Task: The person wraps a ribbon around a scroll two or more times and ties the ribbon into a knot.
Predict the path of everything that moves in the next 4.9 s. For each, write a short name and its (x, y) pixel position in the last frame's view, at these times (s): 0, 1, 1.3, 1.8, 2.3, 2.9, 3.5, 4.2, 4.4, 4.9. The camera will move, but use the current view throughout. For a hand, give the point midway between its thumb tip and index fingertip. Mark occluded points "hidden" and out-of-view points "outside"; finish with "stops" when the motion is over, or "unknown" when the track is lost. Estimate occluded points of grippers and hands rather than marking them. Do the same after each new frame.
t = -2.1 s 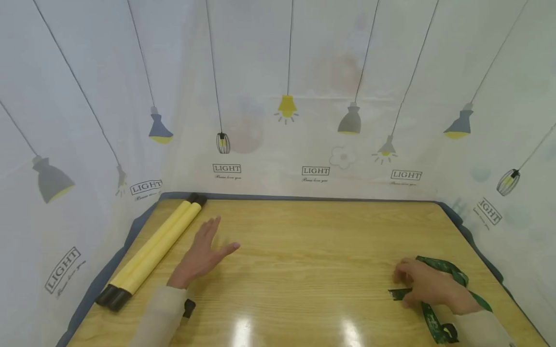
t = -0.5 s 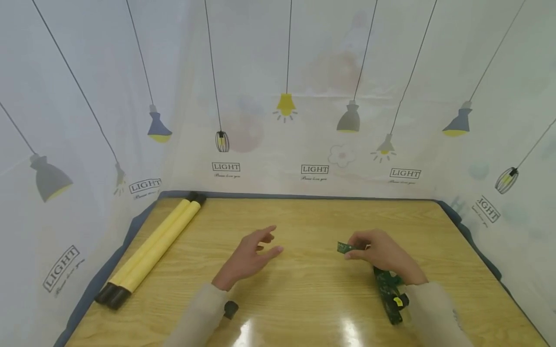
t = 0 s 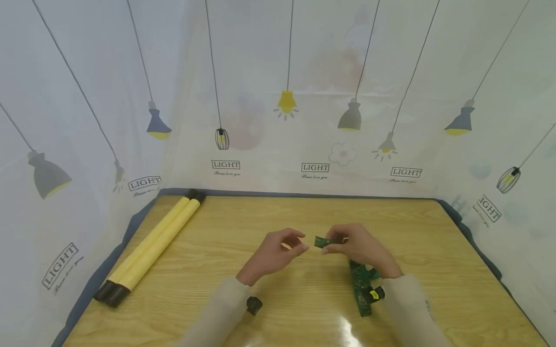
green patterned ribbon: (360, 276) (358, 280) (368, 278) (383, 283) (370, 251) (367, 244) (358, 251) stops
left hand: (307, 238) (307, 245) (295, 241) (278, 235) (256, 230) (225, 233) (218, 241) (208, 227) (196, 221) (182, 217)
right hand: (323, 245) (323, 255) (336, 258) (357, 260) (377, 252) (390, 243) (381, 250) stops

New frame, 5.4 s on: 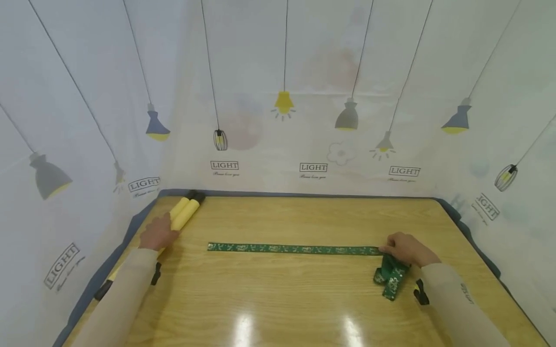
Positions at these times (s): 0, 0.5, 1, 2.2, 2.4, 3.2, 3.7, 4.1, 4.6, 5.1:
yellow scroll with dark end caps: (155, 243) (160, 244) (187, 245) (274, 253) (285, 253) (291, 257) stops
left hand: (178, 221) (182, 222) (201, 222) (278, 221) (288, 222) (294, 227) (288, 222) (274, 231) (245, 245) (242, 247)

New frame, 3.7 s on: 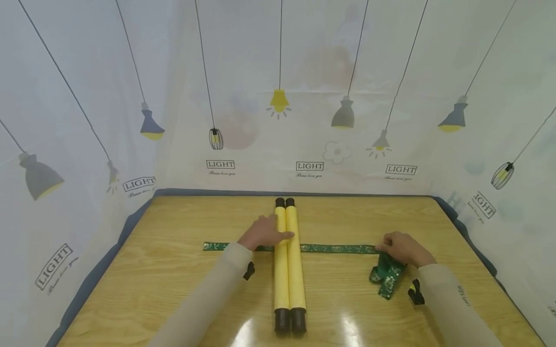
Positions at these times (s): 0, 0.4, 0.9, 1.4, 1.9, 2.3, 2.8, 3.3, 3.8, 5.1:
green patterned ribbon: (353, 249) (353, 249) (352, 249) (349, 249) (346, 249) (340, 250) (328, 250) (312, 252) (307, 253) (307, 254)
left hand: (285, 222) (270, 231) (241, 244) (238, 247) (230, 241) (218, 237) (191, 231) (152, 226) (130, 230) (245, 247)
right hand: (376, 246) (376, 247) (376, 246) (377, 247) (388, 247) (397, 246) (417, 242) (446, 237) (453, 238) (357, 257)

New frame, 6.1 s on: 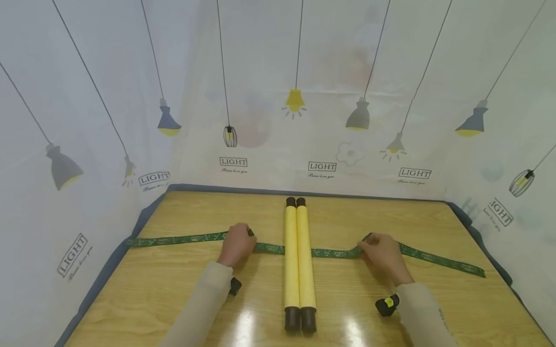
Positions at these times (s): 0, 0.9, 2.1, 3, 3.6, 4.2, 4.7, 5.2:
green patterned ribbon: (318, 253) (317, 250) (305, 223) (308, 223) (306, 228) (309, 231) (310, 223) (306, 226)
left hand: (255, 237) (284, 214) (308, 228) (299, 216) (300, 225) (302, 229) (304, 226) (290, 218)
right hand: (358, 242) (336, 213) (302, 226) (312, 230) (316, 226) (319, 225) stops

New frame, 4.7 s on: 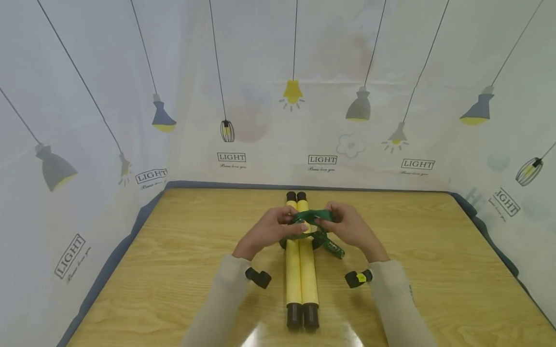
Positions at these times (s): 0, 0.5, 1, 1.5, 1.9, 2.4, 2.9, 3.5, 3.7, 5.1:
green patterned ribbon: (310, 219) (306, 222) (304, 219) (302, 216) (302, 222) (300, 234) stops
left hand: (304, 222) (290, 214) (280, 209) (266, 212) (249, 216) (230, 219) (219, 230) (211, 238) (194, 239) (253, 241)
right hand: (320, 220) (321, 222) (332, 221) (341, 213) (356, 218) (374, 226) (377, 235) (383, 241) (403, 239) (422, 239)

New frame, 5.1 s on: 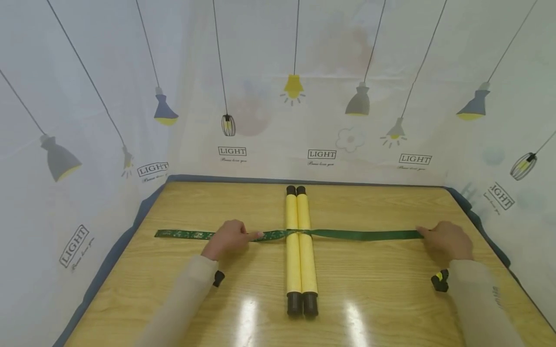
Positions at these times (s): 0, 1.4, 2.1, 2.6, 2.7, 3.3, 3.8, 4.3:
left hand: (254, 234) (270, 227) (280, 225) (284, 222) stops
right hand: (418, 233) (408, 214) (374, 206) (353, 202) (348, 201) (320, 199) (297, 200) (299, 201)

